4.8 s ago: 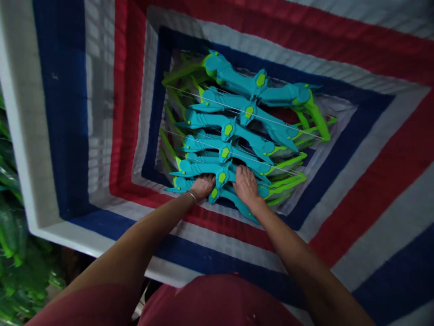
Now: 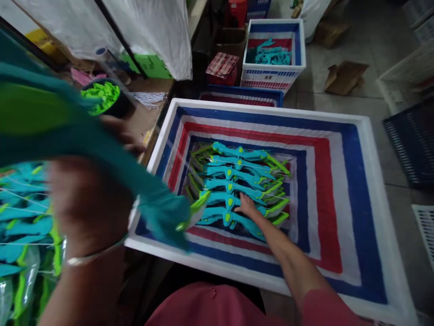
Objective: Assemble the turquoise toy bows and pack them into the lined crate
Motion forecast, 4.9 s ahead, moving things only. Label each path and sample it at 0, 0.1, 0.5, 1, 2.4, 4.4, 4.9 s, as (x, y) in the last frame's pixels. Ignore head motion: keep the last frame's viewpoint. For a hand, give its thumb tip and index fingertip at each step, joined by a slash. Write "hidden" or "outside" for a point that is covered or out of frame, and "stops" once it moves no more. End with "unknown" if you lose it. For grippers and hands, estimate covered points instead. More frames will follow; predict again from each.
turquoise and green toy bow: hidden hidden (242, 175) (241, 178) hidden (231, 188) (231, 188)
turquoise and green toy bow: hidden hidden hidden hidden hidden (35, 183) (131, 174)
right hand: (236, 208)/(238, 195) (242, 201)/(242, 191) (246, 190)/(246, 174) (240, 191)/(244, 179) unknown

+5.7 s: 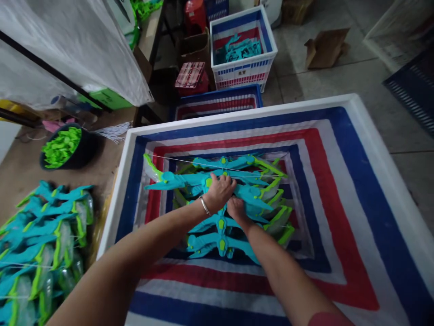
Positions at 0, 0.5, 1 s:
turquoise and green toy bow: (216, 184) (222, 190) (222, 191)

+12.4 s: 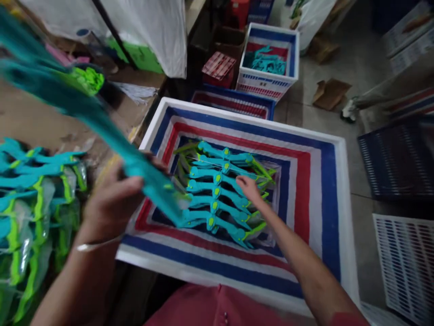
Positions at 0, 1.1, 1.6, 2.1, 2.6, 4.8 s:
turquoise and green toy bow: (125, 154) (212, 223) (212, 224) (214, 225) (217, 225) hidden
left hand: (173, 180)/(174, 163) (200, 232)/(203, 229) (202, 221)/(206, 210) (204, 214)/(206, 211) (203, 232)/(209, 223) outside
right hand: (237, 177)/(234, 174) (220, 231)/(214, 216) (221, 223)/(213, 212) (231, 186)/(231, 178) (232, 183)/(235, 179) unknown

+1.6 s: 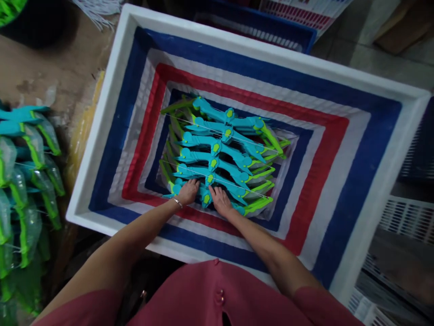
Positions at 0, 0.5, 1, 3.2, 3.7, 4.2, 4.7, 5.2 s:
turquoise and green toy bow: hidden hidden hidden outside outside outside (221, 172) (212, 178)
left hand: (195, 194)/(200, 183) (198, 187)/(200, 183) (194, 206)/(201, 197) outside unknown
right hand: (215, 197)/(208, 186) (230, 159)/(231, 150) (232, 155)/(236, 151) unknown

